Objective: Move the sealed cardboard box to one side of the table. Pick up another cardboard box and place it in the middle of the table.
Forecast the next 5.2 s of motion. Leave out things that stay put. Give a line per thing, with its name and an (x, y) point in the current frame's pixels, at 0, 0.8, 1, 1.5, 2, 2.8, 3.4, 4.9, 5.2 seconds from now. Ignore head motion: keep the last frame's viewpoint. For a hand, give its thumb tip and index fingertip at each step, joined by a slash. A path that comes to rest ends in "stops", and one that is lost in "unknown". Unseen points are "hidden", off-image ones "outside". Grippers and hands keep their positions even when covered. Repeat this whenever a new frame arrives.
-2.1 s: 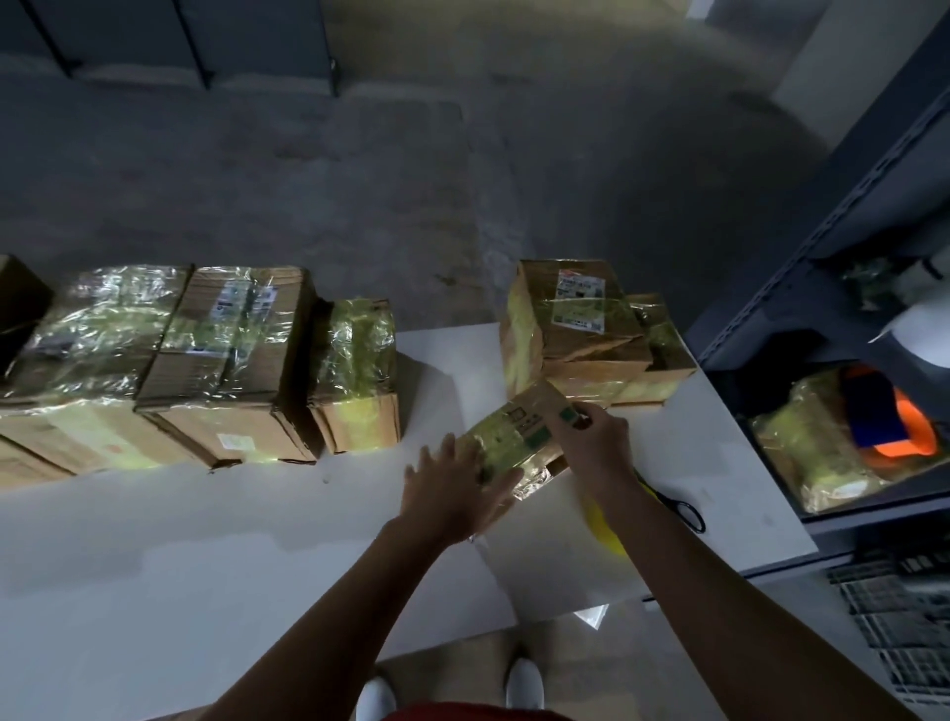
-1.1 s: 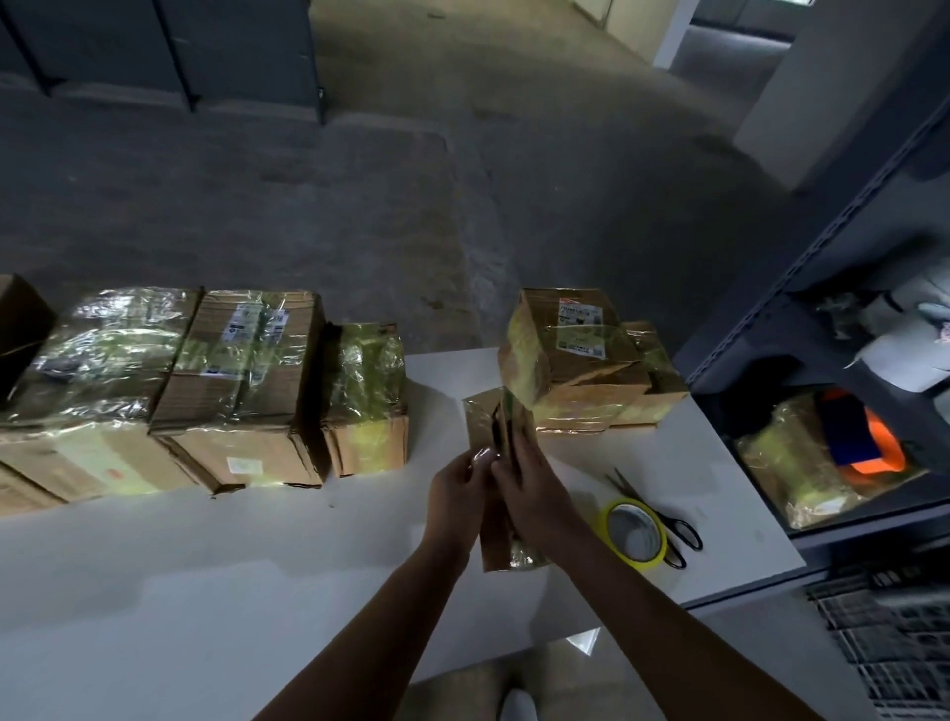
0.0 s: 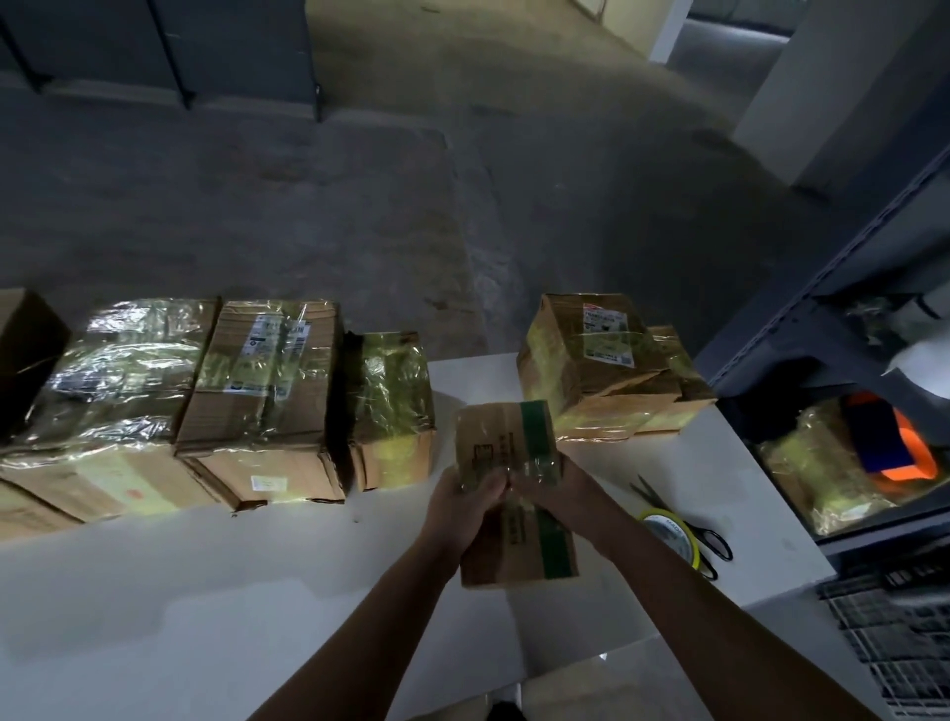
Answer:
small cardboard box with green stripe: (514, 492) (501, 434) (484, 424) (484, 404) (491, 415) stops
cardboard box wrapped in yellowish tape: (390, 407) (390, 407) (390, 407) (390, 407) (399, 406) (464, 551) (429, 574) (437, 552) (442, 572)
left hand: (503, 471)/(507, 478) (500, 424)/(497, 429) (490, 454)/(475, 453) (471, 414)/(476, 404) (389, 431)/(366, 411) (469, 556)/(411, 552) (481, 582)/(374, 560) (393, 561)/(389, 550) (424, 568)/(418, 569)
right hand: (507, 469)/(512, 457) (534, 429)/(528, 447) (525, 424)/(518, 435) (484, 422)/(482, 426) (417, 408)/(420, 425) (489, 546)/(508, 570) (478, 560)/(463, 564) (475, 538)/(497, 517) (471, 550)/(472, 547)

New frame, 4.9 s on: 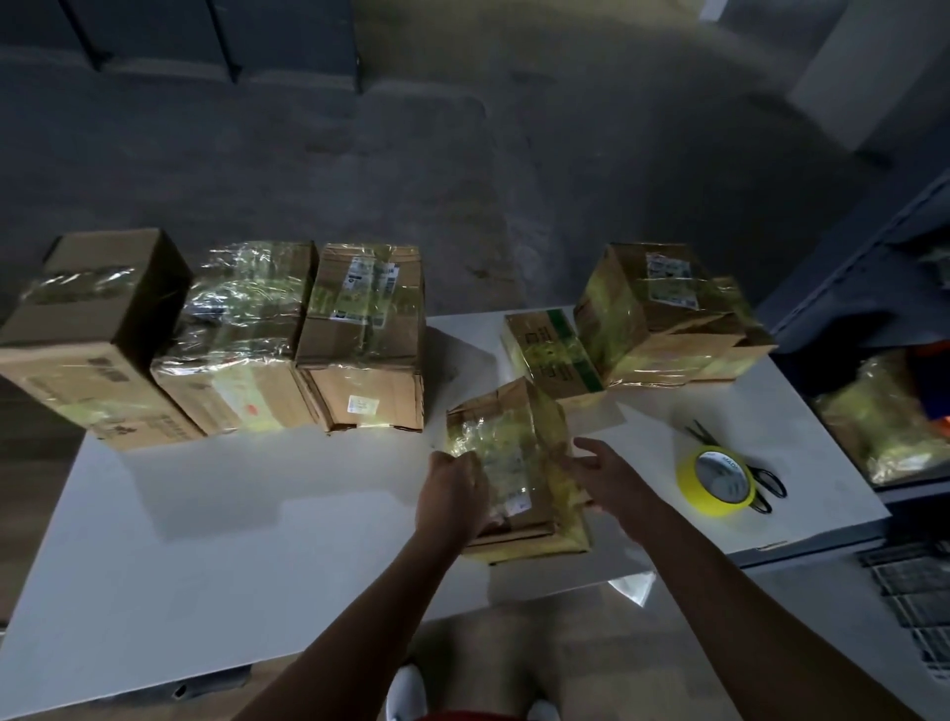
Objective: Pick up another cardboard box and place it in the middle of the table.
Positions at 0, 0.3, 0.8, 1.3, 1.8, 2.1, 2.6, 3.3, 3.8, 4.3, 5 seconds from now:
cardboard box wrapped in yellowish tape: (512, 470) (518, 486) (510, 483) (502, 476) (500, 477) (492, 484) (510, 474) (507, 477) (514, 474) stops
yellow tape roll: (717, 480) (717, 480) (717, 480) (717, 480) (717, 480) (717, 480) (717, 480) (717, 480) (717, 480) (728, 480) (677, 447)
left hand: (480, 468)/(473, 462) (509, 473)/(500, 478) (488, 481)/(483, 475) (463, 481)/(427, 448) (482, 480)/(472, 478) (485, 496)/(473, 487) (497, 485)/(499, 479) (499, 484)/(495, 472) (488, 452)/(468, 422) (670, 480)/(677, 471) (666, 463)/(658, 467)
right hand: (553, 451)/(568, 439) (549, 462)/(547, 463) (543, 449)/(532, 444) (528, 466)/(558, 447) (537, 469)/(539, 459) (523, 469)/(533, 448) (513, 475)/(548, 455) (490, 484)/(556, 452) (555, 464)/(553, 456) (719, 481)/(709, 476) (700, 489)/(687, 472)

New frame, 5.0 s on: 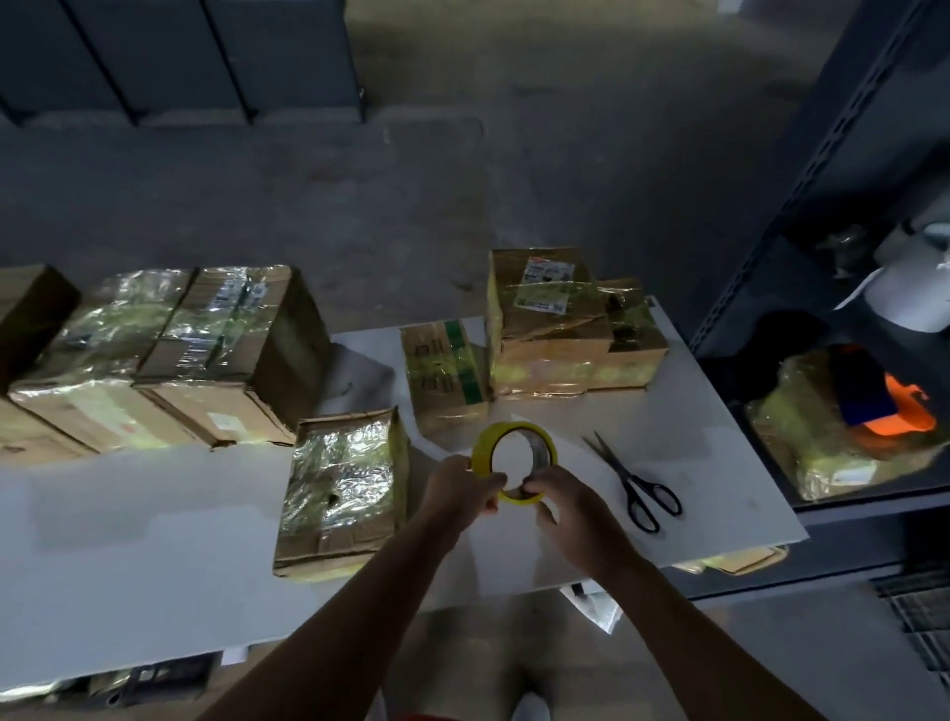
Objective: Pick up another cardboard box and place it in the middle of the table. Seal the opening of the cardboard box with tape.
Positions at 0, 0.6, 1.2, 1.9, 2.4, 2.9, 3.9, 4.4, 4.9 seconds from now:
yellow tape roll: (514, 461) (416, 436) (393, 452) (422, 410) (420, 439) stops
left hand: (502, 478)/(495, 482) (412, 469)/(383, 428) (379, 426)/(391, 395) (384, 418)/(387, 380) (373, 426)/(382, 410) (363, 421)/(374, 414) (372, 427)/(374, 427) (377, 413)/(388, 396) (375, 415)/(374, 414)
right hand: (539, 506)/(525, 488) (435, 423)/(448, 411) (422, 421)/(414, 400) (448, 411)/(452, 407) (439, 435)/(444, 443) (432, 437)/(437, 445) (435, 441)/(436, 450) (436, 433)/(437, 440) (438, 436)/(443, 444)

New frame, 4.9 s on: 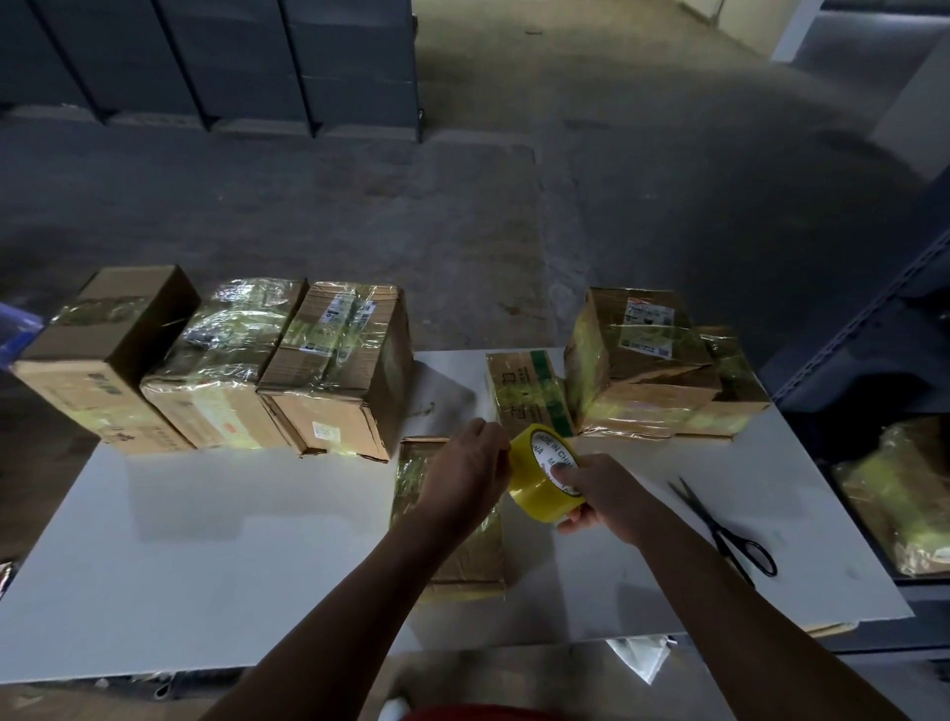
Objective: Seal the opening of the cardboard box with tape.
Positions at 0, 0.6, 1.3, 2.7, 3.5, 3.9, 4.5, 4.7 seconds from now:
yellow tape roll: (545, 474) (546, 477) (515, 464) (448, 483) (444, 515) stops
left hand: (505, 447)/(501, 444) (512, 450)/(510, 452) (473, 435)/(466, 444) (399, 465)/(395, 481) (374, 509)/(373, 522) (394, 522)/(395, 533) (400, 540)/(396, 553) (399, 503)/(394, 513)
right hand: (552, 471)/(552, 478) (551, 473)/(551, 482) (535, 431)/(521, 453) (438, 453)/(440, 467) (404, 483)/(437, 493) (402, 476)/(433, 498) (421, 465)/(440, 493) (423, 466)/(445, 496)

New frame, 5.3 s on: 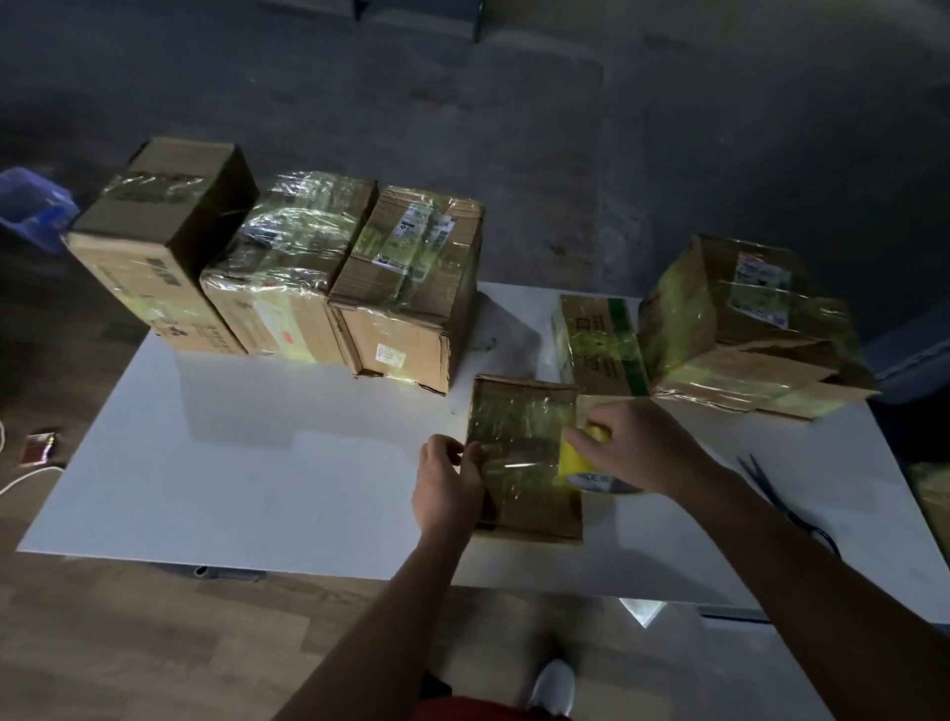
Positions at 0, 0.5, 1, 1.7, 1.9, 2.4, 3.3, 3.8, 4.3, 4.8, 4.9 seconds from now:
cardboard box wrapped in yellowish tape: (522, 459) (522, 459) (516, 460) (520, 453) (519, 452) (540, 439) (517, 438) (510, 440) stops
yellow tape roll: (597, 459) (621, 484) (615, 483) (623, 480) (625, 479) (610, 421) (589, 436) (609, 434) (622, 466) (588, 468) (588, 465)
left hand: (469, 443)/(459, 452) (472, 442)/(454, 447) (549, 471)/(547, 444) (574, 537)/(598, 446) (568, 540)/(589, 484) (570, 506)/(559, 479) (576, 520)/(532, 401) (547, 517)/(496, 404) (541, 517)/(527, 420) (547, 502)/(514, 419) (544, 496)/(539, 422)
right hand: (561, 430)/(594, 448) (574, 452)/(619, 466) (570, 455)/(600, 466) (621, 447)/(636, 480) (629, 442)/(645, 480) (615, 380)/(602, 394) (544, 406)/(583, 423) (582, 405)/(620, 429) (579, 439)/(612, 449) (558, 443)/(579, 453) (562, 445)/(580, 451)

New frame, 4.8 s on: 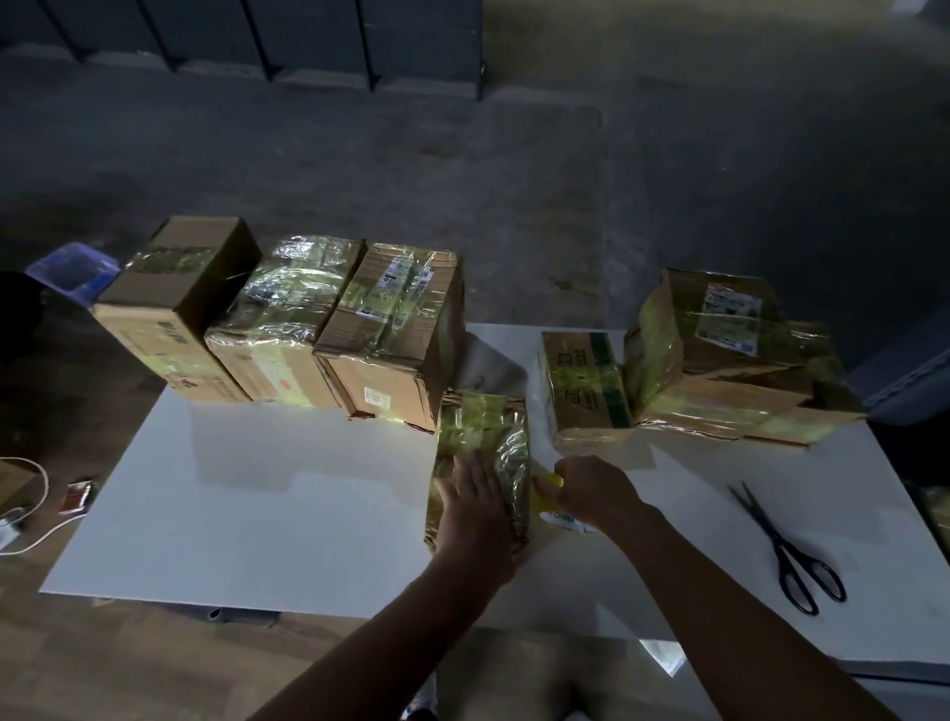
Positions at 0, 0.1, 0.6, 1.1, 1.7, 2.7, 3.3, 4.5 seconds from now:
yellow tape roll: (566, 501) (566, 498) (558, 495) (476, 491) (541, 472) (587, 491) (573, 500) (545, 457)
left hand: (522, 536)/(487, 454) (519, 530)/(512, 456) (507, 531)/(522, 466) (449, 571)/(434, 509) (464, 568)/(443, 471) (503, 559)/(487, 469) (498, 536)/(541, 474) (494, 552)/(486, 449)
right hand: (534, 477)/(558, 486) (539, 478)/(559, 484) (530, 464)/(565, 487) (466, 468)/(477, 469) (505, 443)/(551, 457) (549, 467)/(572, 477) (546, 474)/(573, 491) (517, 426)/(550, 447)

